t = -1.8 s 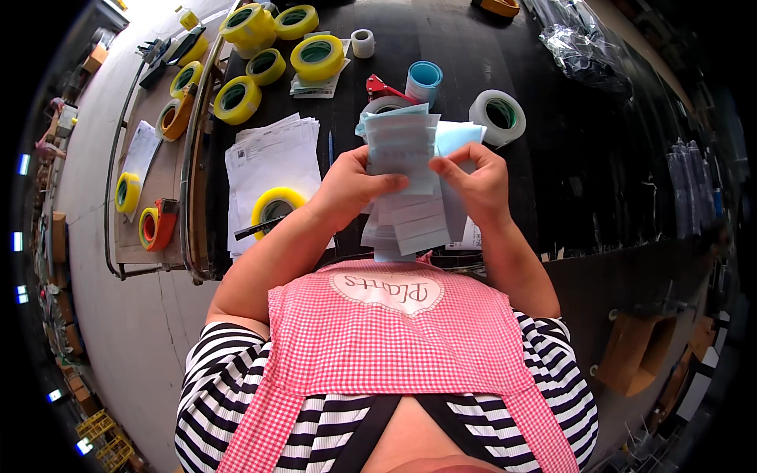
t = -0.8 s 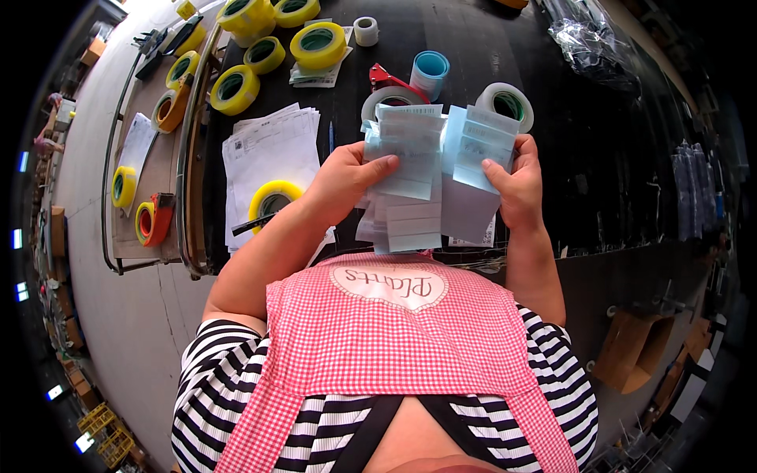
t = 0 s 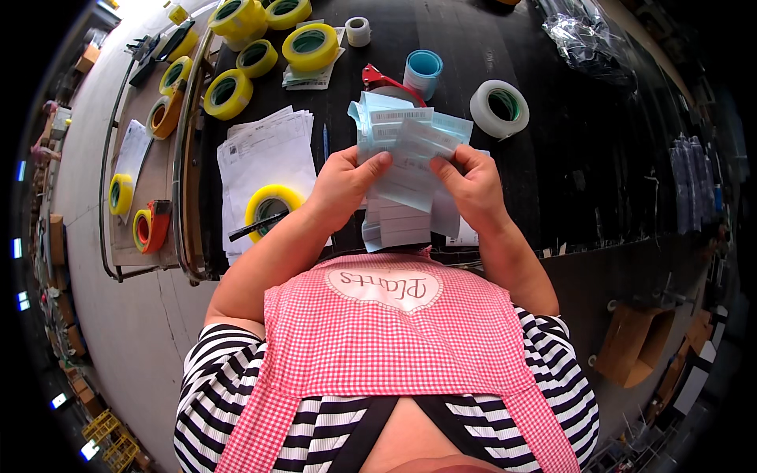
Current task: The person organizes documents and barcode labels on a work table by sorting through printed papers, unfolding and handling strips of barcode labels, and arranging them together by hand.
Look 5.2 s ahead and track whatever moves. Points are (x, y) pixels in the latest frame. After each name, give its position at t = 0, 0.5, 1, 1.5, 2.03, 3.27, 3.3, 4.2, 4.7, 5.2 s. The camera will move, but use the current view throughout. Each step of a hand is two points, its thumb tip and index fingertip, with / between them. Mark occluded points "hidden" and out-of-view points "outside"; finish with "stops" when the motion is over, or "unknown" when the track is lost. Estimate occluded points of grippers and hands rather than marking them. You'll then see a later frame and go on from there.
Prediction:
stack of blue label strips: (405, 171) (398, 170) (408, 173) (399, 166) (397, 165) (389, 169) (388, 169) (385, 173) (397, 170) (379, 176)
long blue barcode label strip: hidden hidden hidden hidden (392, 124) (415, 130) (414, 130) (428, 142) (458, 141) (519, 147)
left hand: (390, 156)/(395, 158) (380, 146)/(391, 152) (392, 155)/(398, 157) (379, 145)/(385, 149) (380, 134)/(389, 138) (372, 138)/(400, 148) (372, 138)/(400, 147) (379, 133)/(388, 132) (381, 131)/(389, 134) (360, 132)/(369, 133)
right hand: (433, 161)/(431, 163) (485, 156)/(500, 118) (445, 168)/(453, 161) (463, 159)/(481, 146) (460, 160)/(460, 159) (453, 159)/(440, 158) (453, 159)/(440, 158) (469, 157)/(452, 152) (490, 155)/(475, 147) (526, 166)/(512, 165)

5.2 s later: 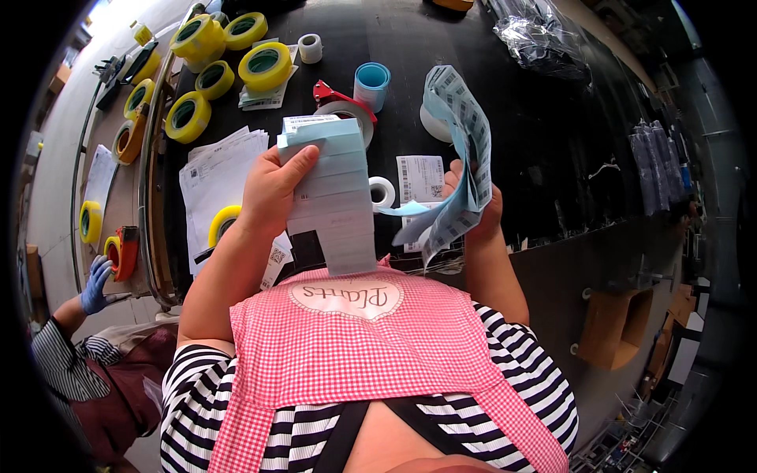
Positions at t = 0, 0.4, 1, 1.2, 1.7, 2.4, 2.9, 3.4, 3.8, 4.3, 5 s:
stack of blue label strips: (334, 189) (330, 183) (335, 170) (384, 163) (367, 152) (367, 154) (367, 155) (362, 166) (356, 167) (357, 164) (336, 150)
long blue barcode label strip: (464, 148) (437, 202) (413, 231) stops
left hand: (312, 148)/(321, 147) (306, 140)/(316, 141) (313, 137)/(325, 134) (329, 135)/(342, 132) (331, 124)/(352, 128) (324, 122)/(347, 125) (316, 122)/(338, 124) (331, 134)/(347, 137) (330, 138)/(345, 137) (334, 148)/(347, 139) (308, 139)/(325, 124)
right hand: (478, 166)/(464, 167) (473, 183)/(476, 192) (534, 170)/(536, 156) (437, 145)/(438, 127) (389, 140)/(390, 114) (398, 136)/(387, 130) (403, 134)/(395, 129) (374, 151)/(382, 135) (383, 149)/(374, 143) (376, 148)/(384, 147) (418, 134)/(421, 118)

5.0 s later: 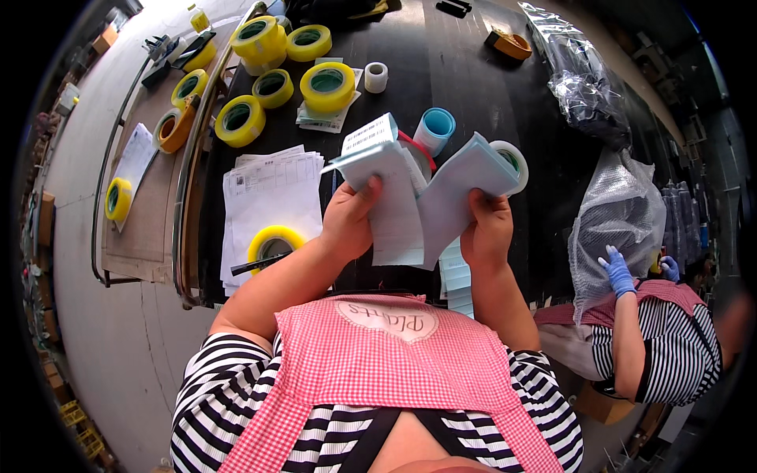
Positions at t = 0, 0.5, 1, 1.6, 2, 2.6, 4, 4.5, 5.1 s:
stack of blue label strips: (396, 195) (391, 190) (411, 183) (429, 31) (421, 92) (418, 103) (434, 99) stops
long blue barcode label strip: (455, 272) (455, 272) (455, 272) (455, 272) (455, 272) (455, 272) (466, 262) (491, 282) (490, 296)
clear tape roll: (507, 166) (507, 166) (507, 166) (503, 168) (503, 163) (434, 66) (425, 81) stops
white shipping label: (482, 235) (482, 235) (482, 235) (482, 235) (482, 235) hidden (481, 230) (505, 263) (475, 317)
left hand: (373, 181)/(389, 167) (374, 169)/(388, 161) (405, 179)/(414, 176) (430, 8)/outside (427, 75)/(416, 68) (398, 50)/(398, 65) (434, 199)/(444, 189) (467, 218)/(470, 201) (478, 201)/(470, 181)
right hand: (475, 193)/(479, 176) (516, 189)/(503, 179) (430, 174)/(442, 149) (480, 189)/(491, 166) (489, 185)/(501, 163) (427, 90)/(428, 69) (457, 249)/(484, 227) (479, 253)/(490, 242) (480, 269)/(485, 252)

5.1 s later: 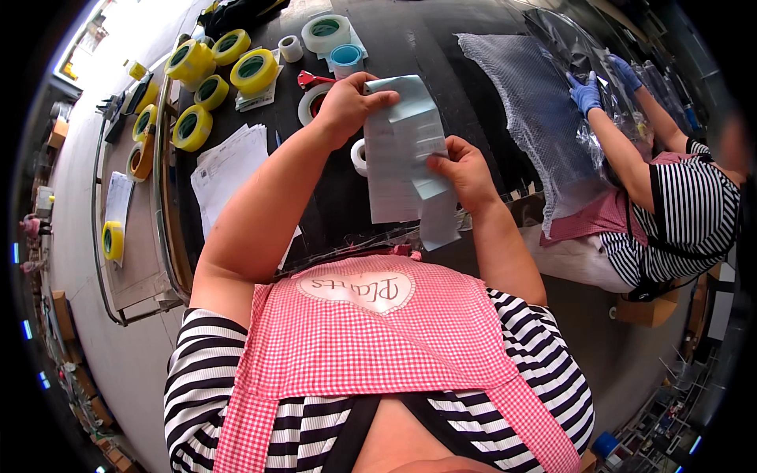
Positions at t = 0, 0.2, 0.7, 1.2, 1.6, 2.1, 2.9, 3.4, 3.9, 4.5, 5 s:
long blue barcode label strip: (409, 148) (415, 139) (400, 130) (408, 128) (409, 136) (403, 131) (388, 113) (344, 130) (313, 129) (287, 139) (288, 144)
white shipping label: (421, 191) (413, 210) (414, 177) (417, 178) (444, 127) (442, 121) (408, 127) (404, 113) (427, 143) (468, 188) (484, 192)
left hand: (395, 97)/(386, 87) (388, 109)/(384, 96) (368, 126)/(365, 107) (375, 125)/(373, 108) (379, 126)/(377, 116) (363, 128)/(363, 112) (301, 129)/(300, 132) (266, 116)/(269, 102) (219, 99)/(209, 90) (176, 137)/(170, 135) (160, 159)/(157, 158)
right hand: (427, 159)/(428, 145) (431, 150)/(427, 144) (444, 137)/(429, 133) (448, 139)/(435, 135) (442, 138)/(431, 149) (439, 136)/(426, 147) (440, 129)/(431, 144) (424, 142)/(425, 155) (449, 167)/(457, 175) (485, 175)/(491, 184) (493, 171)/(500, 179)

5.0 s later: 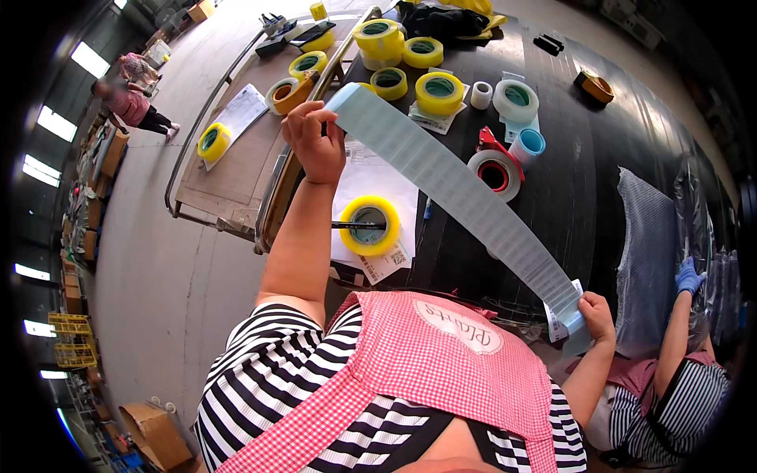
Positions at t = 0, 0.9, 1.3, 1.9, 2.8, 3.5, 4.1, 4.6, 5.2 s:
long blue barcode label strip: (450, 187) (441, 176) (480, 185) (504, 218) (501, 219) (494, 203) (502, 203) (490, 202) (491, 207)
white shipping label: (562, 313) (570, 316) (563, 299) (556, 279) (554, 262) (551, 277) stops
left hand: (330, 119)/(331, 118) (341, 123)/(339, 124) (337, 118)/(331, 113) (386, 135)/(403, 125) (470, 185)/(478, 180) (470, 175)/(478, 172) (421, 156)/(435, 147) (426, 156)/(445, 157) (495, 198)/(501, 189)
right hand: (579, 301)/(580, 310) (586, 301)/(589, 311) (588, 291)/(588, 301) (573, 270)/(571, 279) (563, 258)/(568, 230) (539, 229)/(536, 197) (591, 259)/(588, 245) (551, 240)/(555, 200) (507, 204)/(501, 199)

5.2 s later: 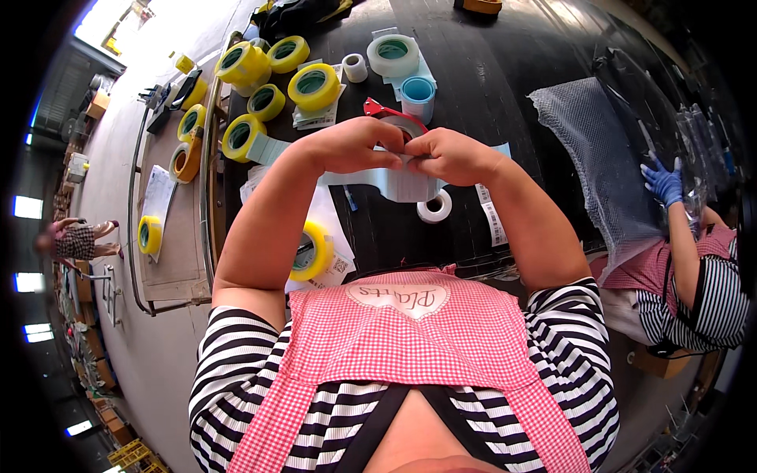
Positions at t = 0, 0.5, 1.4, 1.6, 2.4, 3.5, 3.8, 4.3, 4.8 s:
long blue barcode label strip: (400, 177) (416, 169) (424, 94) (446, 80) (414, 132) (489, 185) (531, 180) (441, 149) (271, 172)
white shipping label: (492, 213) (492, 213) (492, 213) (492, 213) (496, 194) (486, 195) (483, 195) (380, 175) (262, 196)
white printed paper sheets: (313, 213) (313, 213) (313, 213) (313, 213) (313, 213) (313, 213) (313, 213) (291, 214) (289, 233)
left hand: (398, 167)/(402, 154) (414, 146)/(408, 142) (411, 49)/(413, 18) (408, 138)/(416, 112) (392, 78)/(390, 53) (468, 206)/(470, 167) (309, 196)/(313, 181) (270, 193)/(267, 185) (283, 250)/(277, 249)
right hand: (415, 166)/(408, 164) (424, 143)/(427, 160) (457, 50)/(462, 50) (503, 13)/(509, 17) (490, 166)/(501, 154) (485, 212)/(488, 185) (516, 196)/(511, 173) (440, 173)/(431, 152) (295, 167)/(279, 160)

